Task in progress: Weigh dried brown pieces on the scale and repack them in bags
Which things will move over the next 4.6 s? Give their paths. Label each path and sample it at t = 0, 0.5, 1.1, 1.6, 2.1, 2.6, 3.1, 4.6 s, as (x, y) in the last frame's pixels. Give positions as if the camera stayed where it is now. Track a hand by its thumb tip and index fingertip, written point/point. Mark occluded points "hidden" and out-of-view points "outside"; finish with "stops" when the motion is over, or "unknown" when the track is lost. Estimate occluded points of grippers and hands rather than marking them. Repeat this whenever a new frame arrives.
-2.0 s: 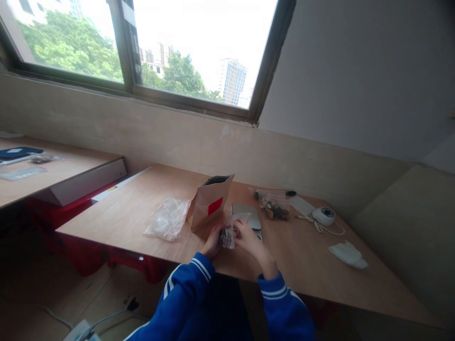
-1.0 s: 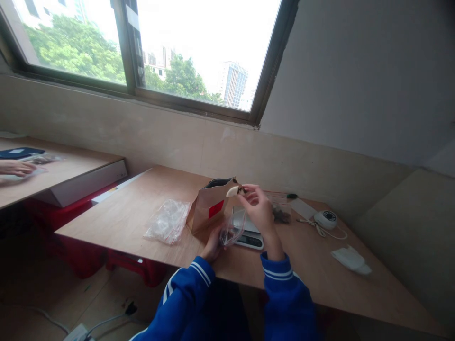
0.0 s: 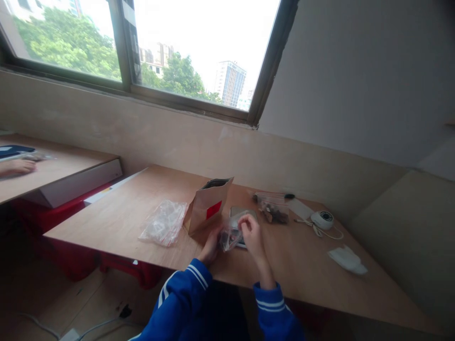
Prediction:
clear zip bag: (230, 237) (231, 241) (230, 239) (231, 236) (229, 240) (238, 235) (236, 244) (161, 217)
dark brown dried piece: hidden hidden (239, 232) (233, 176) hidden hidden hidden hidden
right hand: (242, 222)/(238, 224) (226, 243)/(224, 233) (241, 235)/(242, 230) (237, 180)/(238, 176) (231, 188)/(223, 181) (237, 245)/(247, 241) (241, 257)/(241, 253) (265, 219)/(267, 210)

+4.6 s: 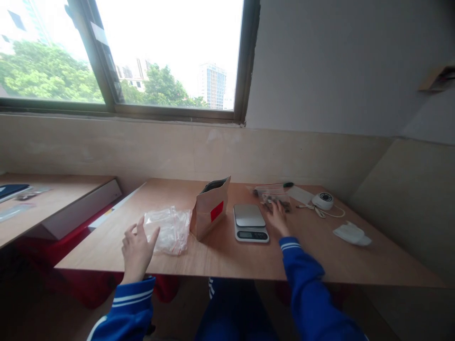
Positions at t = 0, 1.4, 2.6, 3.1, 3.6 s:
clear zip bag: (277, 203) (235, 236) (255, 252) (239, 231) (236, 234)
left hand: (158, 227)/(144, 218) (228, 232)/(222, 240) (235, 245)/(229, 258) (225, 220)/(236, 220) (224, 219)/(229, 217)
right hand: (269, 211)/(269, 202) (248, 258)/(238, 256) (273, 241)/(271, 243) (251, 220)/(248, 223) (241, 225)/(242, 221)

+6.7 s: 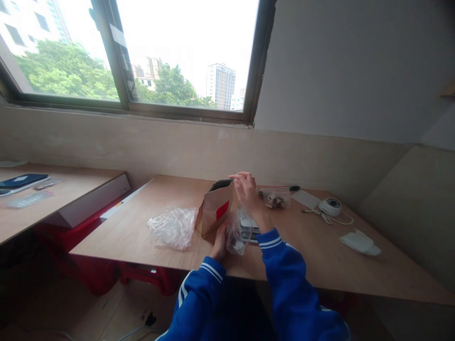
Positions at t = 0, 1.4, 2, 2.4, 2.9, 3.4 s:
long dark dried pieces: hidden (242, 234) (244, 228) (244, 186) (224, 186) hidden
right hand: (237, 182)/(229, 180) (237, 239)/(233, 234) (247, 231)/(244, 225) (247, 190)/(248, 185) (230, 188)/(223, 188) (247, 216)/(242, 220)

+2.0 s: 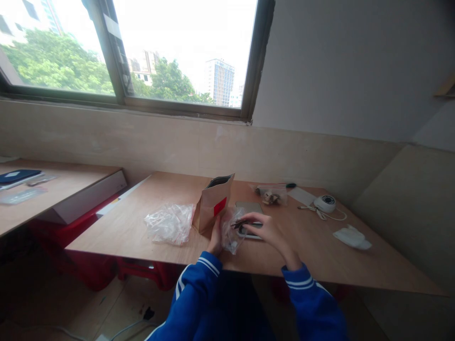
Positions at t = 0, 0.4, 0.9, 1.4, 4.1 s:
long dark dried pieces: (240, 224) (241, 182) (221, 182) hidden hidden
right hand: (244, 226)/(240, 220) (245, 186)/(246, 181) (228, 184)/(221, 184) (244, 211)/(239, 216) (248, 229)/(254, 223)

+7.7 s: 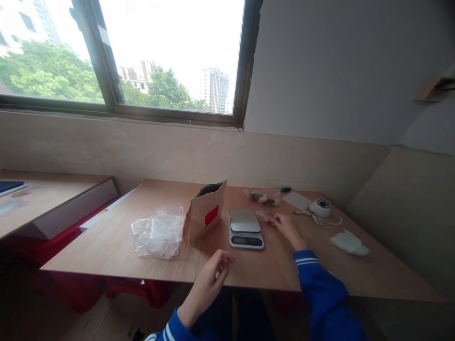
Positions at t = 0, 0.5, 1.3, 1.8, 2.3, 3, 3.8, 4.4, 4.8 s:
clear zip bag: (267, 218) (224, 241) (224, 248) (235, 231) (235, 232) (233, 230) (233, 236) stops
bunch of pale dried slices: hidden hidden hidden hidden hidden hidden (242, 227) (208, 180) (207, 184)
left hand: (228, 266)/(234, 264) (226, 251)/(230, 249) (222, 238)/(222, 245) (209, 229)/(217, 239) (222, 220)/(232, 220) (226, 225)/(229, 223) (223, 225)/(232, 227) stops
right hand: (273, 218)/(273, 221) (226, 232)/(225, 237) (221, 241)/(225, 248) (254, 220)/(257, 227) (240, 223)/(245, 219) (229, 228)/(232, 217) (242, 222)/(242, 220) (213, 184)/(211, 184) (218, 188)/(211, 188)

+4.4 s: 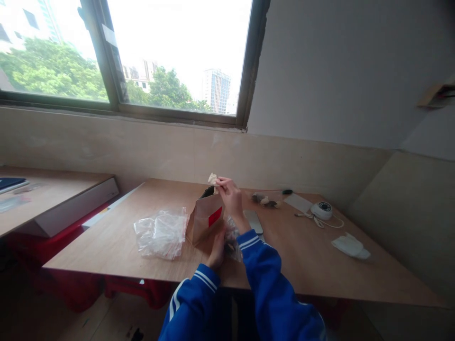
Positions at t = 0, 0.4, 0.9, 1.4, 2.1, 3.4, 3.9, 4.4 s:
clear zip bag: (232, 240) (236, 240) (236, 239) (236, 239) (235, 240) (243, 231) stops
right hand: (218, 184)/(216, 184) (223, 188)/(216, 188) (221, 188)/(217, 181) (222, 190)/(216, 184) (223, 190)/(216, 181) (239, 241)/(237, 232) (240, 238)/(241, 233) (240, 233)/(234, 232)

